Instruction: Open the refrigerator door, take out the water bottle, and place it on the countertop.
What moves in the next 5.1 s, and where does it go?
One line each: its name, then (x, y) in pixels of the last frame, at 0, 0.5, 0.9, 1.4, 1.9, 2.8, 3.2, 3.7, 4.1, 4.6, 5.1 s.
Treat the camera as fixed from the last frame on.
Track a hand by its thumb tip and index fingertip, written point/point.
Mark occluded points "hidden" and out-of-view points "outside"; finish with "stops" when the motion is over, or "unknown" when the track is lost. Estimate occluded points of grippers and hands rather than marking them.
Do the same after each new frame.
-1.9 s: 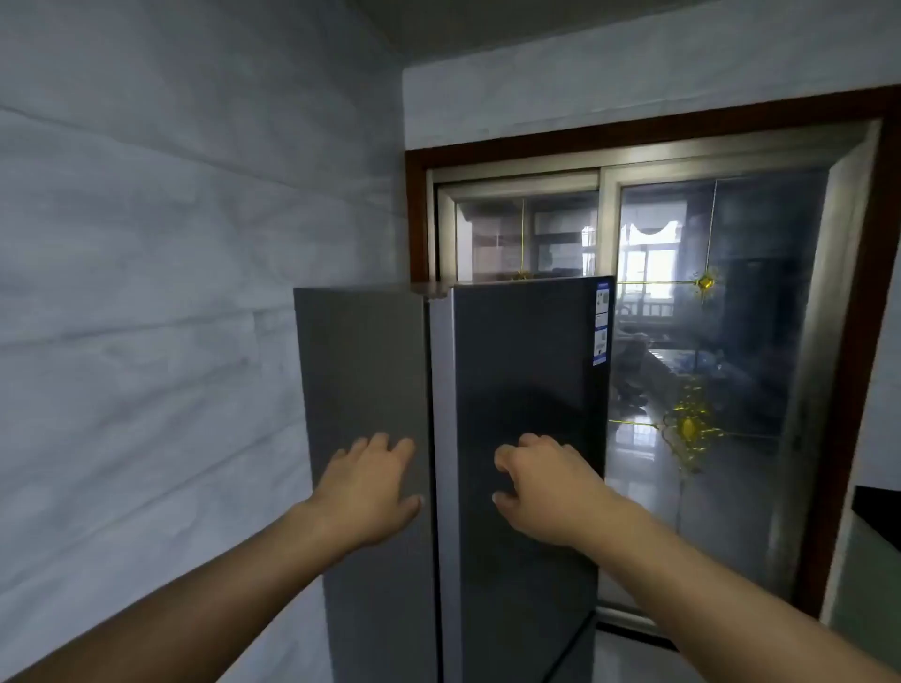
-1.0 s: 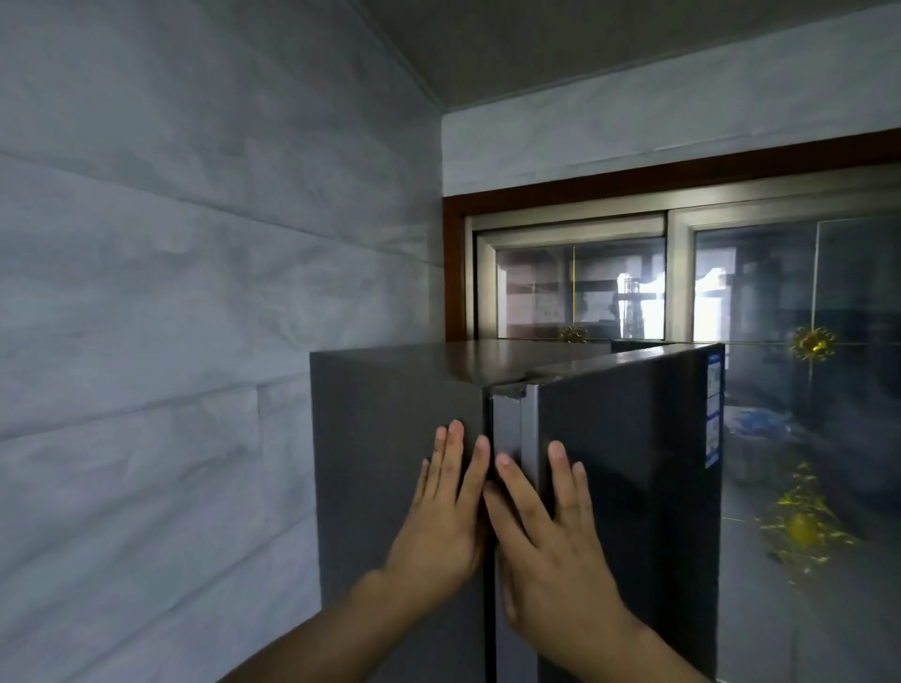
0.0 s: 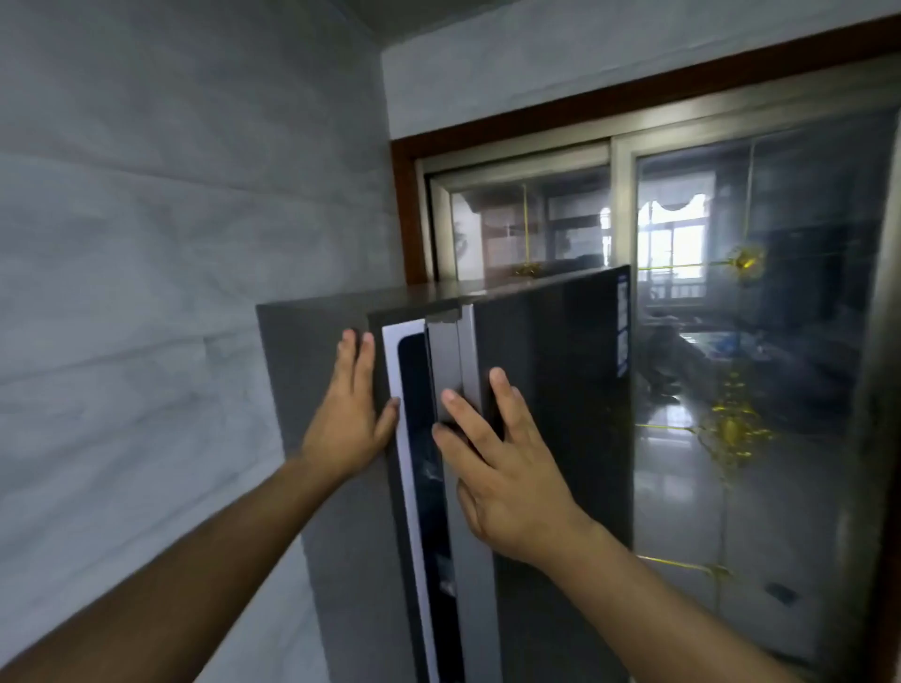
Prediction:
dark grey refrigerator door: (542, 486) (706, 518) (784, 523) (777, 518) (718, 443) (656, 390) (781, 495) stops
water bottle with blue label: hidden (485, 411) (485, 411) (485, 411) (485, 411) (485, 411) (485, 411) (485, 410) (479, 417) (486, 437) (554, 528)
light blue bottle cap: hidden (481, 365) (481, 365) (481, 365) (481, 365) (481, 365) (481, 365) (481, 368) (475, 374) (496, 368) (570, 429)
left hand: (400, 397)/(360, 331) (403, 358)/(362, 308) (402, 358)/(365, 308) (395, 352)/(370, 307) (395, 340)/(376, 306) (393, 326)/(382, 299) (393, 327)/(381, 301) (387, 328)/(376, 303) (389, 326)/(376, 303) (422, 401)/(400, 361) (498, 545)/(532, 560)
right hand: (458, 474)/(440, 423) (595, 494)/(592, 432) (681, 456)/(681, 433) (610, 415)/(624, 401) (599, 411)/(595, 390) (552, 375)/(571, 362) (475, 389)/(496, 378) (478, 411)/(486, 395) (465, 417)/(482, 405) (480, 442)/(492, 409) (522, 539)/(561, 483)

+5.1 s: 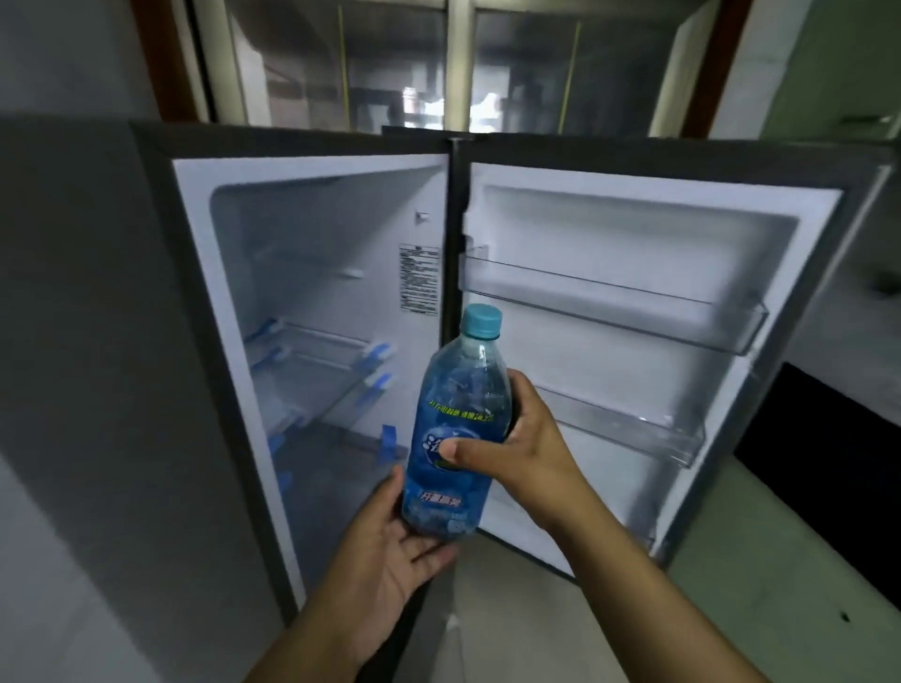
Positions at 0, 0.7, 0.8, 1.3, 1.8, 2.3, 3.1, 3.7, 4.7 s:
water bottle with blue label: (458, 434) outside outside hidden hidden hidden hidden hidden hidden
light blue bottle cap: (481, 321) outside outside hidden hidden hidden hidden hidden hidden
left hand: (406, 471)/(433, 472) outside outside outside unknown
right hand: (442, 459)/(470, 384) outside outside unknown

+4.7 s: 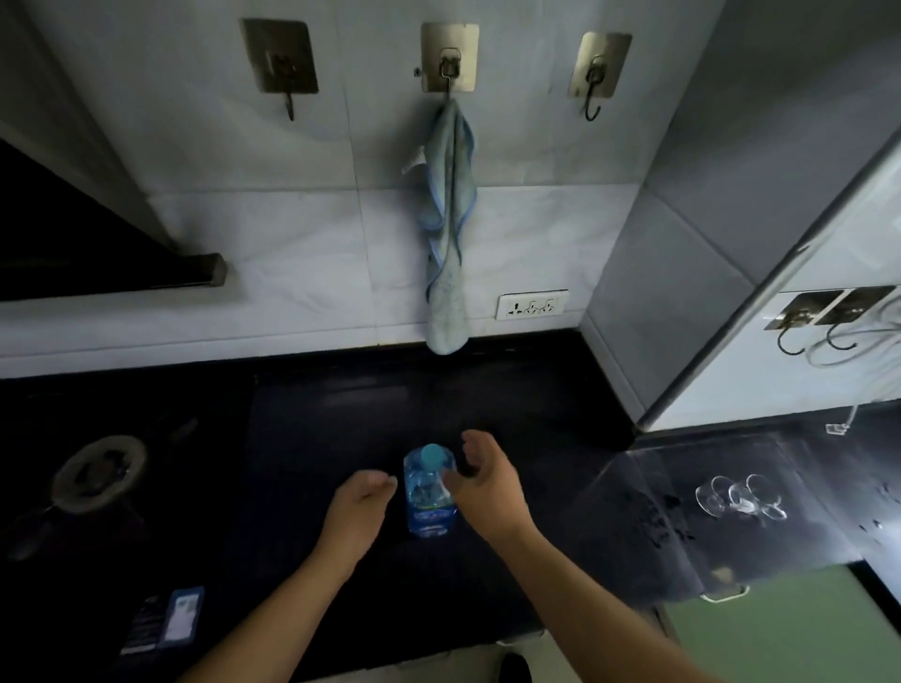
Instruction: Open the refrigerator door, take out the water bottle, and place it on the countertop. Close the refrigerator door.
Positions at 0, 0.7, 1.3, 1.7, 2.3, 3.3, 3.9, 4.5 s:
left hand: (391, 480)/(395, 482) outside unknown
right hand: (442, 477)/(464, 433) outside/(168, 673) unknown

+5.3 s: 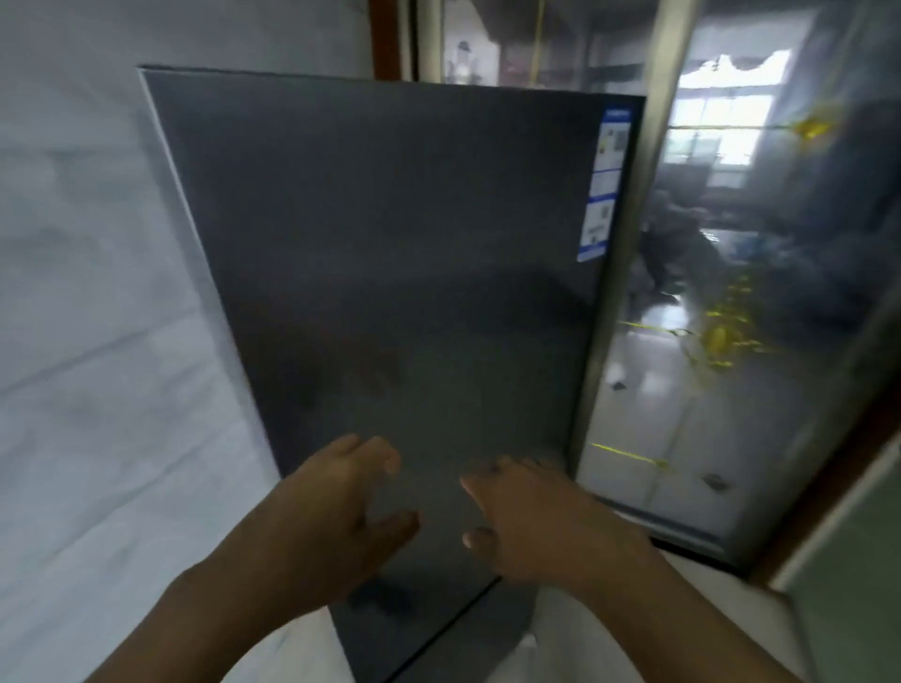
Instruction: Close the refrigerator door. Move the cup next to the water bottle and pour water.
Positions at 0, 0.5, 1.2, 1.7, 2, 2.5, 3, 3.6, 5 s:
left hand: (428, 504)/(409, 473) outside unknown
right hand: (460, 528)/(458, 470) outside unknown

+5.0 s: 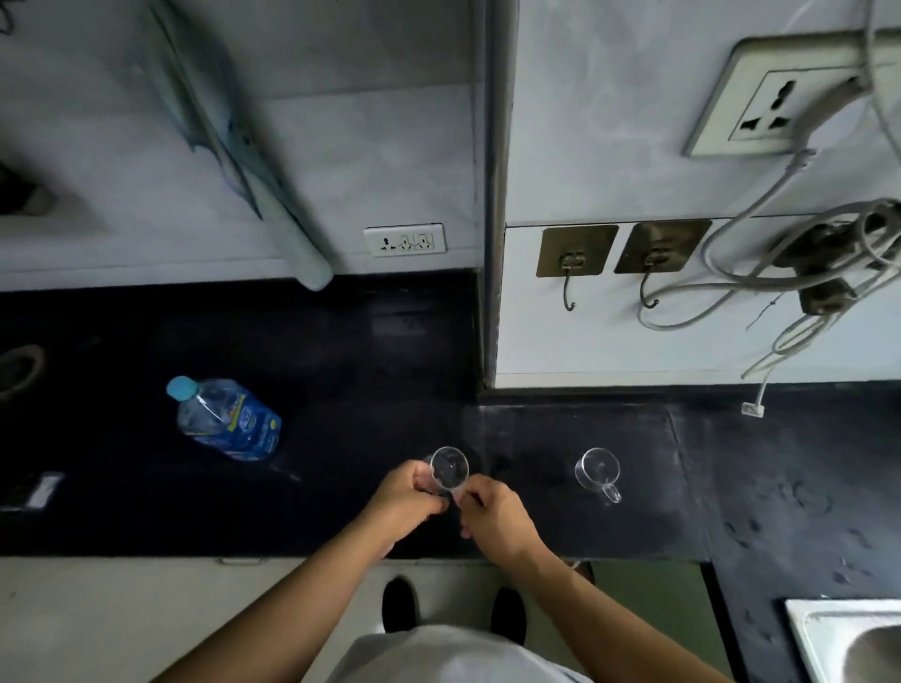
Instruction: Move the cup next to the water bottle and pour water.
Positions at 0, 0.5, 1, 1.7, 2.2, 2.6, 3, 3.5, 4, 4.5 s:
water bottle with blue label: (229, 420) (229, 420) (229, 420) (229, 420) (229, 420) (213, 425) (187, 403) (145, 408) (125, 373) (116, 385)
small clear glass cup: (448, 469) (395, 493) (276, 504) (252, 492) (244, 490) stops
light blue bottle cap: (182, 387) (182, 387) (182, 387) (182, 387) (182, 387) (177, 387) (141, 352) (106, 318) hidden hidden
left hand: (443, 508)/(441, 480) (401, 524)/(379, 486) (275, 531)/(264, 501) (242, 510)/(241, 479) (213, 477)/(201, 436) (219, 463)/(214, 428) (213, 441)/(179, 397) (130, 456)/(112, 400) (64, 440)/(46, 378) (57, 451)/(41, 385)
right hand: (464, 496)/(457, 509) (410, 515)/(409, 528) (283, 516)/(282, 530) (253, 503)/(252, 517) (207, 417)/(230, 403) (156, 388)/(196, 377) (126, 345)/(154, 356) (91, 299)/(132, 341) (100, 263)/(159, 304) (93, 276)/(142, 329)

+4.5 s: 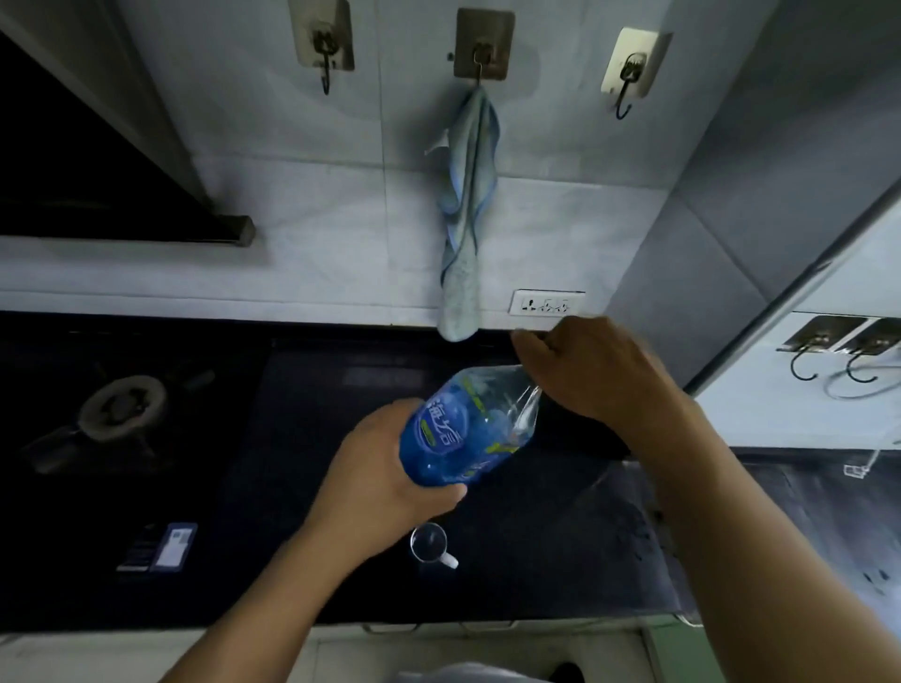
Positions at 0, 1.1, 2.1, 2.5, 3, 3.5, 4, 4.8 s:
water bottle with blue label: (469, 425) (434, 464) (368, 554) (366, 562) stops
light blue bottle cap: hidden (505, 383) (493, 520) hidden hidden hidden hidden hidden
left hand: (461, 489)/(447, 422) (424, 522)/(418, 443) (347, 614)/(345, 545) (347, 616)/(340, 548) (343, 612)/(336, 547) (342, 613)/(334, 552) (338, 609)/(332, 548) (345, 603)/(334, 541)
right hand: (522, 324)/(562, 374) (488, 382)/(492, 389) (488, 522)/(484, 509) (517, 576)/(520, 548) (503, 577)/(519, 533) stops

